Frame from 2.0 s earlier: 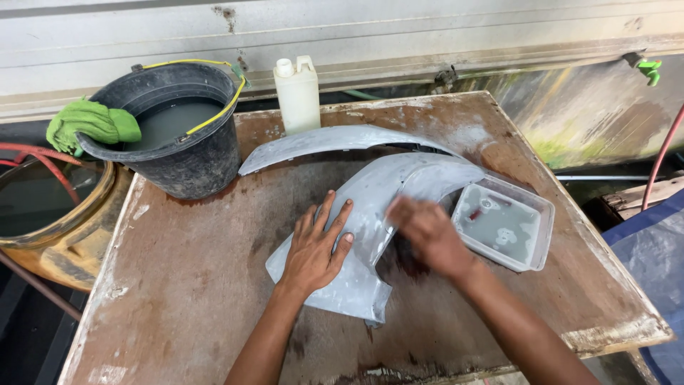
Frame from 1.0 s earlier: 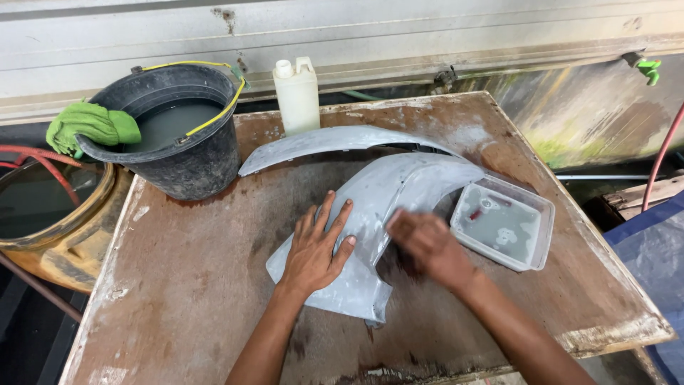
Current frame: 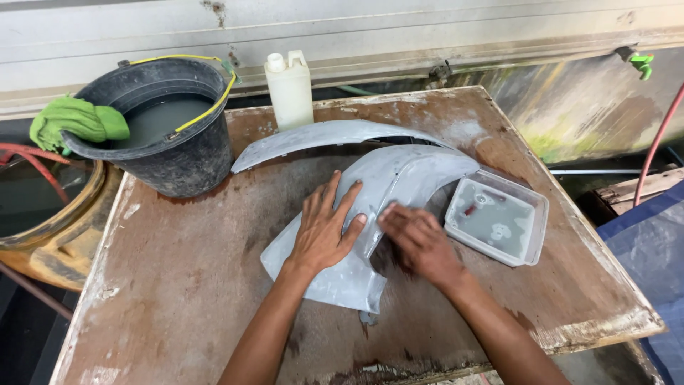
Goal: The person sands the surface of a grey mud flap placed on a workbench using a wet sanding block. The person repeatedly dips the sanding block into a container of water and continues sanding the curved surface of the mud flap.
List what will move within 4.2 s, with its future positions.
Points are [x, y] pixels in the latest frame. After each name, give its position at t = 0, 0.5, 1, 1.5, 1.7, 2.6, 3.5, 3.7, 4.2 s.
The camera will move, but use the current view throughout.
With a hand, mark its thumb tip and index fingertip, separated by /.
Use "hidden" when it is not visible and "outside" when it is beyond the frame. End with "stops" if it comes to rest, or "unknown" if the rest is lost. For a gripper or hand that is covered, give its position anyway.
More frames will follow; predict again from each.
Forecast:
small sanding block: [387, 213] [403, 200] [402, 201] [407, 196] [399, 208] [431, 183] [423, 185] [401, 204] [432, 177]
left hand: [362, 217]/[358, 183] [381, 253]/[358, 183] [380, 253]/[360, 184] [379, 252]/[359, 184] [376, 253]/[358, 186] [372, 258]/[361, 189] stops
right hand: [397, 233]/[376, 220] [411, 219]/[392, 203] [407, 220]/[389, 206] [416, 214]/[399, 197] [405, 231]/[388, 212] [427, 205]/[417, 183] [420, 206]/[409, 186] [409, 225]/[393, 209] [433, 199]/[420, 178]

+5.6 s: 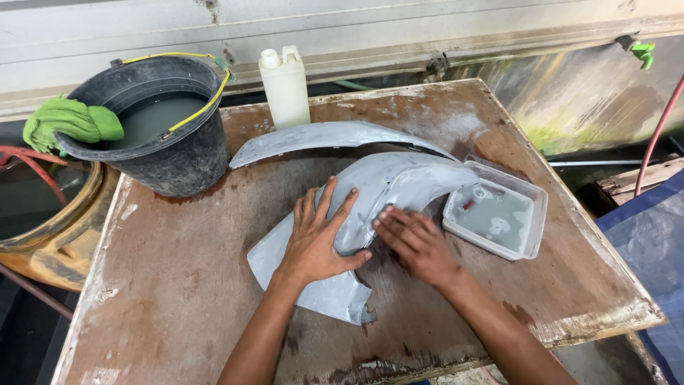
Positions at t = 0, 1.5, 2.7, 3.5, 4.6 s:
small sanding block: [383, 215] [399, 183] [398, 180] [396, 185] [417, 170]
right hand: [392, 239]/[372, 222] [410, 202]/[386, 186] [403, 201]/[388, 184] [406, 202]/[384, 189] [421, 190]/[404, 172]

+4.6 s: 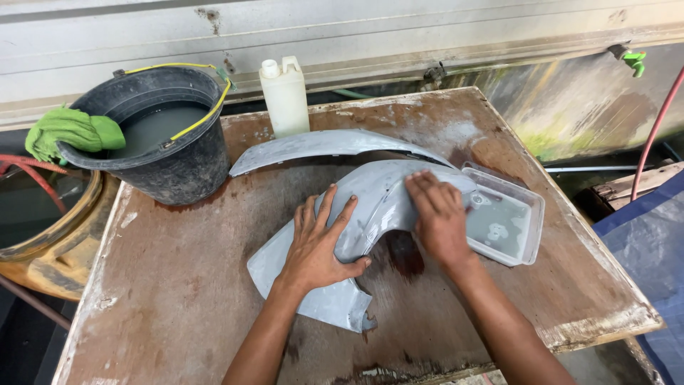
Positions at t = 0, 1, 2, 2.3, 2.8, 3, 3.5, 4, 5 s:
small sanding block: [417, 176] [409, 184] [415, 182] [419, 180] [420, 178] [389, 213] [407, 195] [424, 178] [391, 211]
right hand: [421, 196]/[404, 178] [417, 204]/[399, 187] [423, 202]/[406, 185] [426, 202]/[407, 183] [425, 199]/[408, 182] [402, 233]/[378, 221] [415, 213]/[399, 200] [428, 198]/[412, 180] [399, 232]/[382, 216]

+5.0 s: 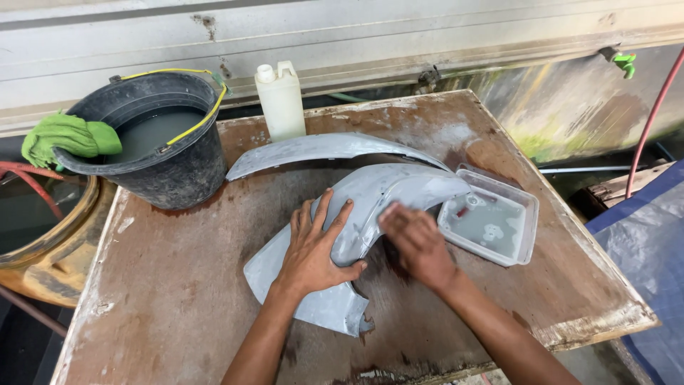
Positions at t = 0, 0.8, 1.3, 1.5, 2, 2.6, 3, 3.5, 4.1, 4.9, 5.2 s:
small sanding block: [387, 212] [398, 201] [378, 220] [412, 180] [399, 192] [386, 216] [383, 219] [404, 187] [399, 201] [416, 182] [409, 189]
right hand: [395, 232]/[378, 217] [407, 222]/[387, 206] [391, 242]/[367, 230] [417, 200]/[401, 183] [407, 211]/[389, 196] [393, 238]/[377, 225] [393, 238]/[372, 225] [414, 207]/[395, 192] [407, 219]/[387, 203] [421, 204]/[404, 188] [418, 208]/[398, 195]

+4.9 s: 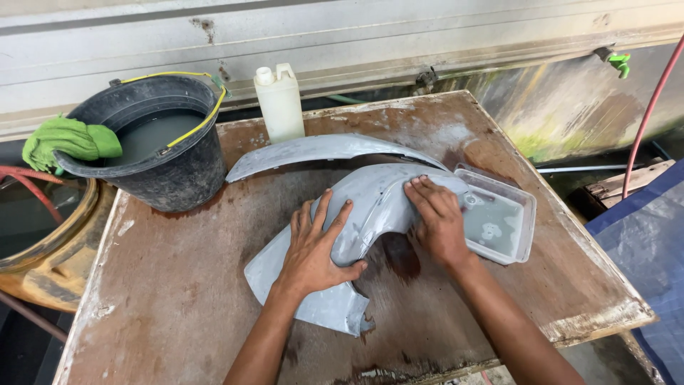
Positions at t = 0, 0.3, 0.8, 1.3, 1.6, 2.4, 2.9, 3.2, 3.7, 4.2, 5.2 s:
small sanding block: [415, 182] [407, 188] [416, 173] [410, 181] [407, 187] [478, 203] [380, 212] [406, 192] [379, 218] [384, 212] [411, 190]
right hand: [419, 203]/[402, 187] [417, 207]/[397, 194] [422, 190]/[406, 175] [416, 198]/[398, 182] [416, 204]/[398, 193] [479, 211]/[476, 199] [388, 229]/[368, 219] [404, 212]/[392, 205] [372, 241]/[370, 226] [385, 231]/[376, 220] [407, 207]/[400, 190]

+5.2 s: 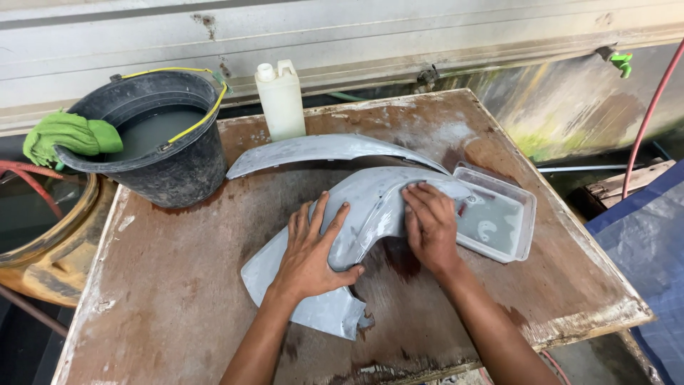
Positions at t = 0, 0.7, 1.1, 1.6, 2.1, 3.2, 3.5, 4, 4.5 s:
small sanding block: [411, 189] [401, 188] [409, 189] [413, 183] [380, 213] [394, 197] [392, 198] [410, 186] [398, 193]
right hand: [407, 206]/[400, 189] [404, 205]/[392, 190] [411, 206]/[399, 190] [412, 200]/[402, 183] [382, 238]/[369, 223] [399, 215]/[386, 200] [399, 217]/[386, 200] [413, 202]/[403, 187] [401, 210]/[390, 193]

